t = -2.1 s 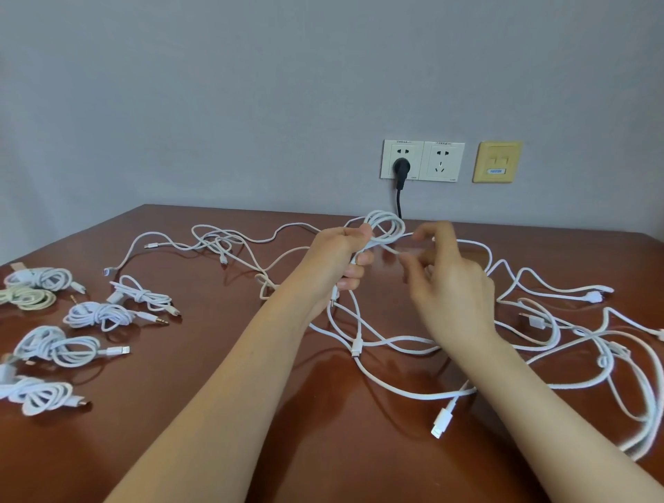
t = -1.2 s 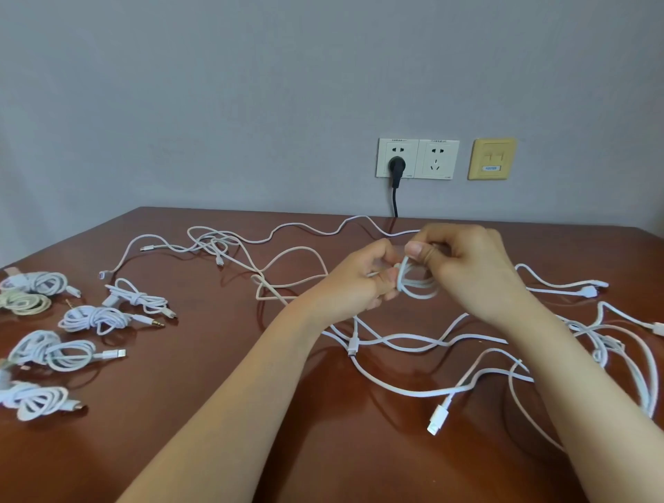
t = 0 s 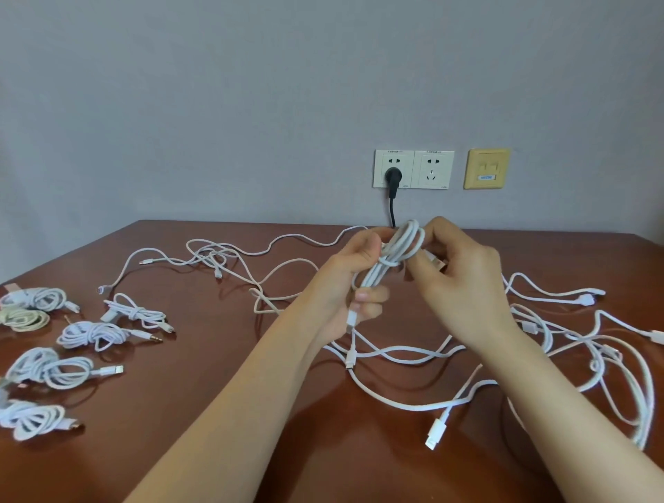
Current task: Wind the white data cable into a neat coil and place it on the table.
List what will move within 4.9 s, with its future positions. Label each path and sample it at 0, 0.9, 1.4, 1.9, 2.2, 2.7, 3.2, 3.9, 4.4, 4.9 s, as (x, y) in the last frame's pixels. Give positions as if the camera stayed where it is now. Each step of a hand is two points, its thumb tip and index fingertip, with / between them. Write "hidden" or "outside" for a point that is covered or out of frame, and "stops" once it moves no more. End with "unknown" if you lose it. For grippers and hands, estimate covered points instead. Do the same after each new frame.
white data cable: (388, 259) (398, 249) (378, 261) (390, 276) (397, 285) (393, 274) (389, 267) (397, 274) (375, 300) (349, 266)
left hand: (382, 239)/(401, 241) (410, 240)/(392, 276) (374, 239)/(382, 256) (388, 263)/(395, 269) (401, 278)/(411, 274) (392, 251)/(407, 254) (391, 245)/(404, 244) (389, 258)/(388, 243) (376, 252)/(381, 260) (341, 246)/(341, 242)
right hand: (406, 242)/(411, 253) (401, 253)/(405, 258) (399, 245)/(394, 268) (401, 265)/(390, 283) (396, 282)/(406, 312) (394, 252)/(376, 263) (390, 261)/(375, 267) (401, 244)/(380, 260) (371, 282)/(363, 275) (353, 282)/(370, 261)

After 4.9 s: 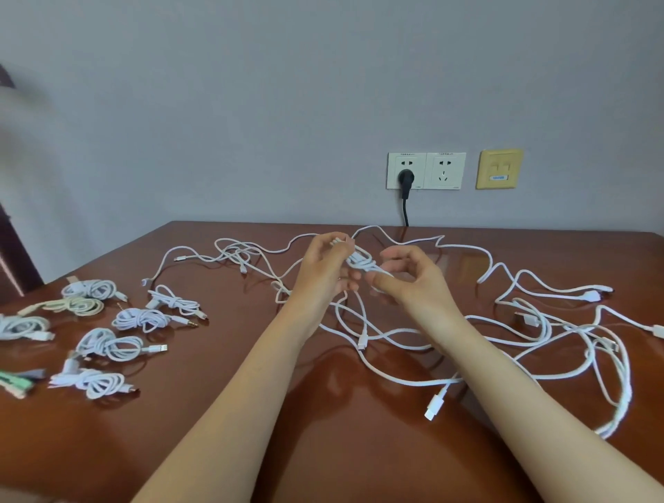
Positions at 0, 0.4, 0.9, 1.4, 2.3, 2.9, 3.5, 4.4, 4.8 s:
white data cable: (360, 261) (303, 293) (213, 374) (184, 390) (172, 395) stops
white data cable: (452, 380) (452, 380) (452, 380) (452, 380) (452, 380) (503, 354) (464, 325) (403, 305) (399, 307)
left hand: (353, 243)/(352, 240) (298, 294)/(289, 271) (194, 390)/(205, 349) (162, 412)/(185, 359) (380, 356)/(386, 355) (445, 306)/(452, 314) (426, 259)/(449, 278) (362, 245)/(381, 261) (359, 246)/(383, 260)
right hand: (363, 275)/(378, 257) (305, 308)/(312, 295) (218, 392)/(209, 379) (178, 418)/(177, 388) (444, 327)/(409, 347) (468, 281)/(451, 289) (432, 268)/(421, 268) (401, 311)/(408, 300) (412, 299)/(415, 310)

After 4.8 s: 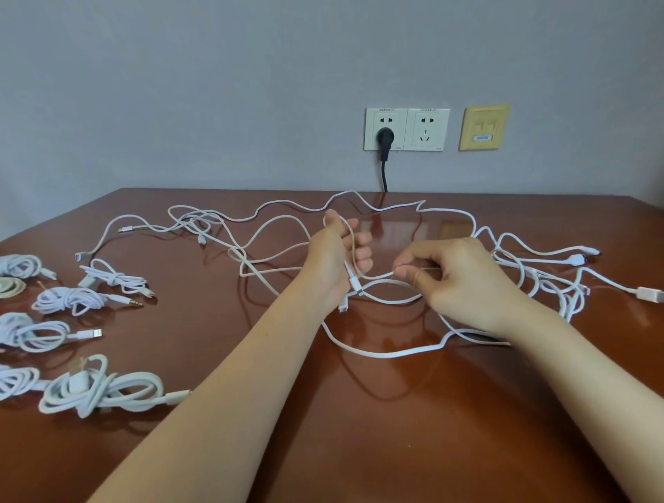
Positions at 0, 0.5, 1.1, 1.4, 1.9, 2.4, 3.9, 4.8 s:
white data cable: (378, 276) (404, 261) (440, 279) (415, 251) (421, 245) (386, 246) (350, 262) (452, 303)
left hand: (332, 208)/(359, 224) (386, 215)/(409, 258) (463, 265)/(454, 306) (417, 234)/(413, 273) (417, 229)/(416, 270) (384, 214)/(393, 253) (331, 222)/(343, 227) (410, 212)/(422, 271)
right hand: (392, 267)/(395, 278) (381, 272)/(405, 256) (440, 245)/(427, 252) (430, 251)/(434, 260) (429, 218)/(415, 234) (402, 258)/(379, 245) (387, 247)/(399, 258) (373, 292)/(429, 252)

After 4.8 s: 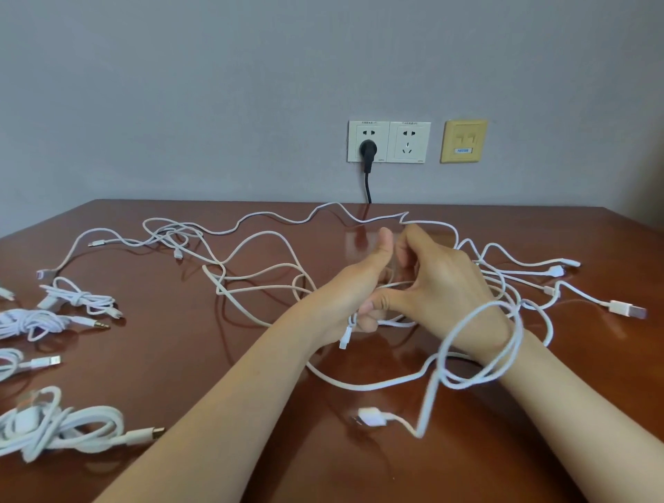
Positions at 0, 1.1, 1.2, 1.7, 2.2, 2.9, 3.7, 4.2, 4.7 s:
white data cable: (436, 322) (362, 253) (360, 252) (363, 252) (314, 261) (361, 260) (379, 279) (361, 253) (365, 249)
left hand: (392, 226)/(405, 287) (374, 238)/(382, 265) (380, 240)/(389, 267) (369, 234)/(378, 261) (297, 221)/(316, 230) (352, 202)/(373, 265) (403, 283)/(400, 302) (381, 249)/(373, 267) (381, 227)/(403, 248)
right hand: (355, 311)/(412, 268) (403, 239)/(395, 264) (399, 250)/(392, 275) (373, 265)/(372, 293) (367, 271)/(378, 298) (354, 274)/(369, 279) (382, 264)/(378, 270) (398, 238)/(388, 261) (386, 248)/(391, 292)

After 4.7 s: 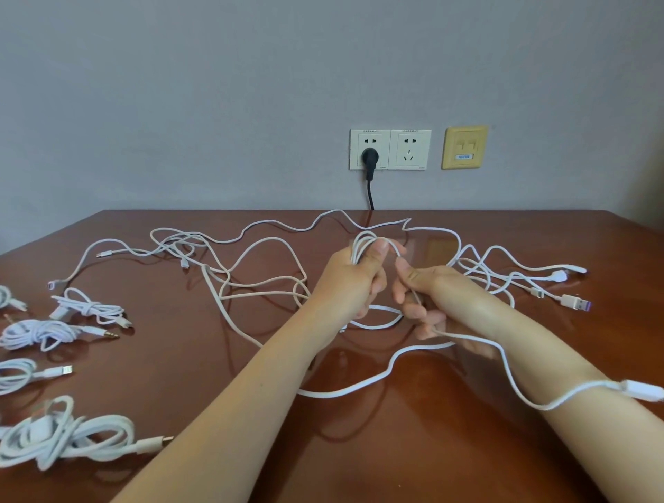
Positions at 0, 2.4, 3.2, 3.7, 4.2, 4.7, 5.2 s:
white data cable: (368, 257) (394, 305) (407, 299) (386, 275) (389, 305) (420, 294) (380, 247)
right hand: (389, 256)/(394, 299) (398, 242)/(439, 285) (411, 244)/(426, 268) (390, 274)/(412, 274) (407, 267)/(408, 278) (407, 285)/(404, 294) (383, 276)/(396, 296)

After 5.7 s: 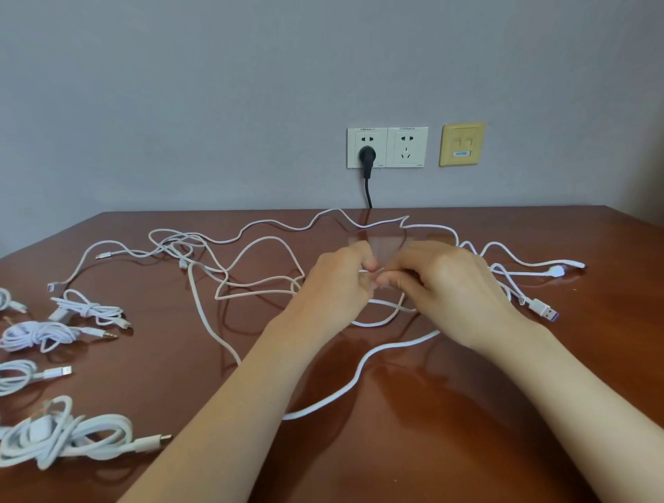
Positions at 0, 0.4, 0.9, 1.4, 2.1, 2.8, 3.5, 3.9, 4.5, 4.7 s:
white data cable: (373, 275) (406, 302) (381, 232) (388, 276) (411, 253) (402, 273) (391, 244) (396, 249) (406, 270) (406, 277)
left hand: (373, 273)/(375, 275) (391, 300)/(388, 299) (366, 239)/(366, 238) (366, 273)/(380, 267) (384, 261)/(391, 255) (390, 306)/(406, 280) (384, 233)/(399, 251) (388, 244)/(397, 264) (406, 250)/(403, 260) (405, 249)/(412, 249)
right hand: (378, 271)/(377, 283) (387, 283)/(400, 280) (380, 256)/(389, 277) (392, 277)/(404, 289) (408, 248)/(402, 252) (399, 260)/(397, 265) (396, 240)/(383, 243) (399, 241)/(391, 249) (400, 254)/(397, 259) (401, 248)/(400, 255)

